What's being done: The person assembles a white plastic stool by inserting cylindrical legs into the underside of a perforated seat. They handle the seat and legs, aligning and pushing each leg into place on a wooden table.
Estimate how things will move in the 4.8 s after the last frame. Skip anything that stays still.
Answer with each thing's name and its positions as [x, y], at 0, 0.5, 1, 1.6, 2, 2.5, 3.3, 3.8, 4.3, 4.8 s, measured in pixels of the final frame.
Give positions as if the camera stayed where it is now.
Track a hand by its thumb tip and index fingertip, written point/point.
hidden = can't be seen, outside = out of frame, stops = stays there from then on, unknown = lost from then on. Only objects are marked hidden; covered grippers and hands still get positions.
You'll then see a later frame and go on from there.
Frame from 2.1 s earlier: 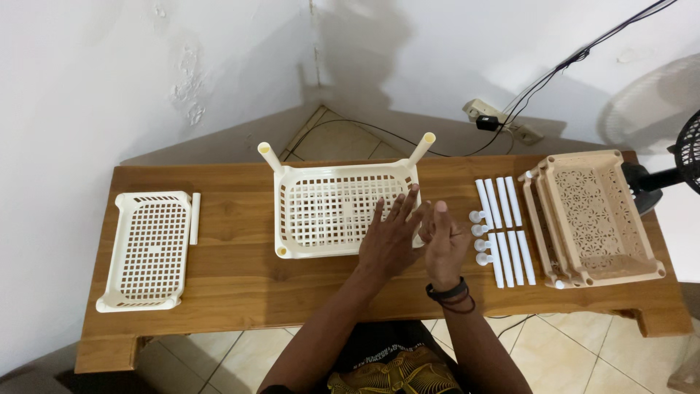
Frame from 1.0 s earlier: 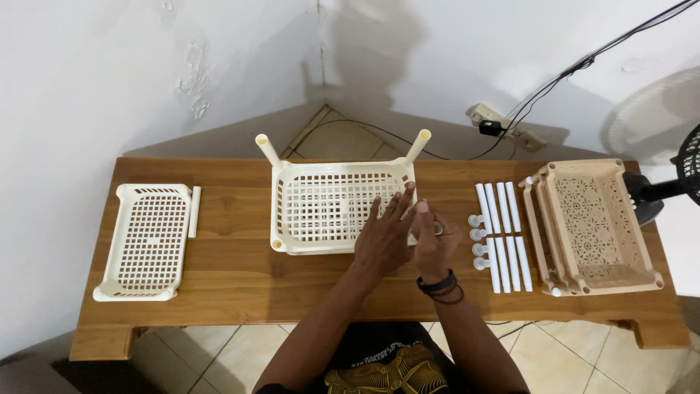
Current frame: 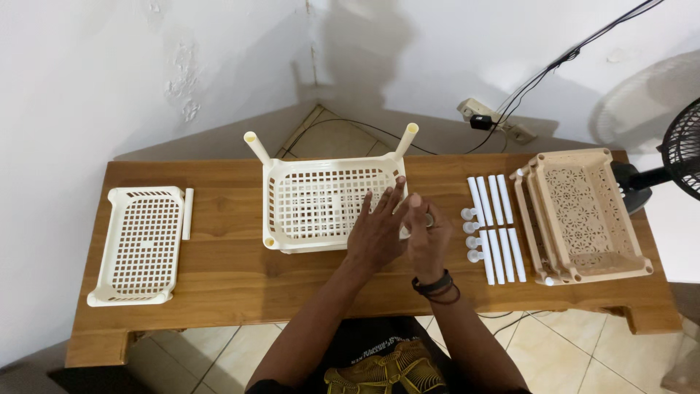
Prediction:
right hand: [416, 202]/[410, 222] [410, 204]/[433, 216] [435, 196]/[419, 221] [417, 185]/[431, 215] [430, 203]/[418, 221] [421, 188]/[430, 219] [424, 195]/[418, 200] [429, 190]/[417, 208] [426, 185]/[426, 218] [416, 191]/[424, 219]

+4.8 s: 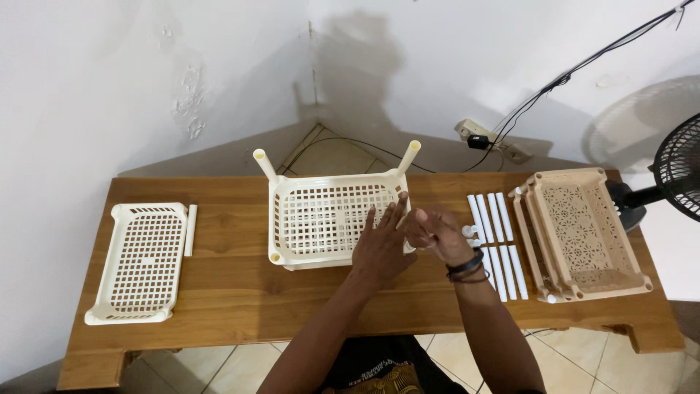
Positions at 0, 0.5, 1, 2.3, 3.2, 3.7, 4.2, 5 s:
right hand: [421, 207]/[428, 235] [428, 210]/[422, 239] [424, 216]/[432, 240] [438, 211]/[425, 230] [419, 222]/[443, 234] [430, 217]/[425, 244] [430, 210]/[447, 234] [445, 199]/[437, 232]

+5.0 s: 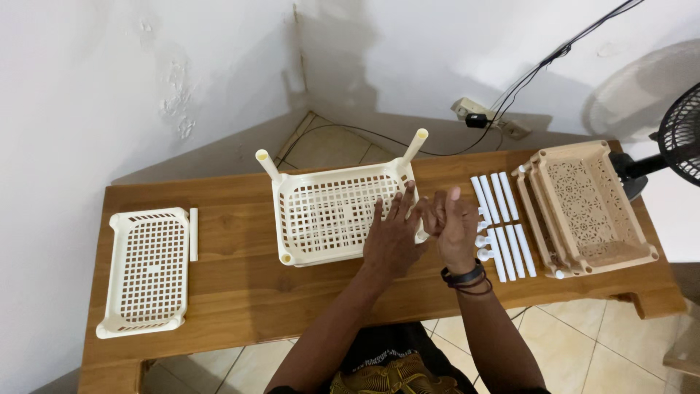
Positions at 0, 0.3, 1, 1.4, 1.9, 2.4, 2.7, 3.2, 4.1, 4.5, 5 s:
cream cylindrical plastic leg: [434, 228] [442, 224] [434, 229] [435, 234] [435, 233] [435, 231] [437, 233] [444, 229] [432, 219] [418, 216] [397, 218]
left hand: [428, 245]/[422, 198] [426, 247]/[423, 199] [424, 249]/[419, 201] [423, 254]/[419, 205] [424, 250]/[421, 202] [424, 252]/[419, 202] [426, 249]/[420, 200] [428, 248]/[419, 200] [401, 233]/[394, 219] [383, 232]/[378, 216] [367, 231]/[362, 214]
right hand: [457, 191]/[449, 224] [463, 197]/[452, 230] [448, 200]/[445, 234] [447, 202]/[453, 238] [433, 211]/[451, 237] [444, 202]/[440, 227] [444, 203]/[444, 236] [484, 186]/[481, 223] [480, 205]/[475, 199] [456, 224]/[460, 201] [434, 226]/[439, 206]

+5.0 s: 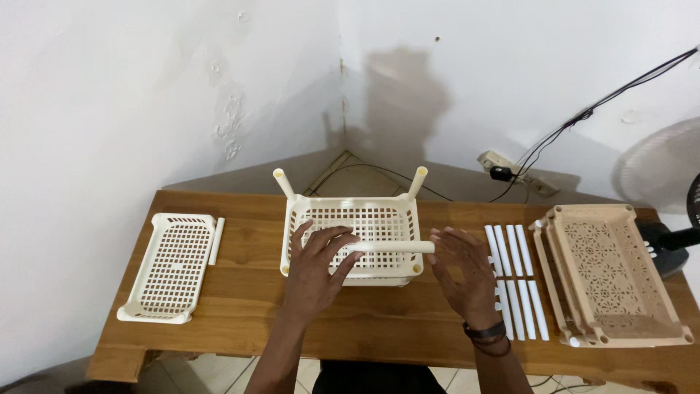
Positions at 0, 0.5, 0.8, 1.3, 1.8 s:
cream cylindrical plastic leg: [390, 246] [377, 248] [370, 246] [363, 246] [364, 240]
left hand: [359, 256]/[357, 239] [344, 256]/[341, 241] [336, 252]/[330, 238] [328, 253]/[325, 238] [328, 251]/[325, 237]
right hand: [428, 258]/[433, 239] [412, 260]/[418, 243] [405, 260]/[409, 239] [402, 259]/[405, 241] [399, 253]/[402, 234]

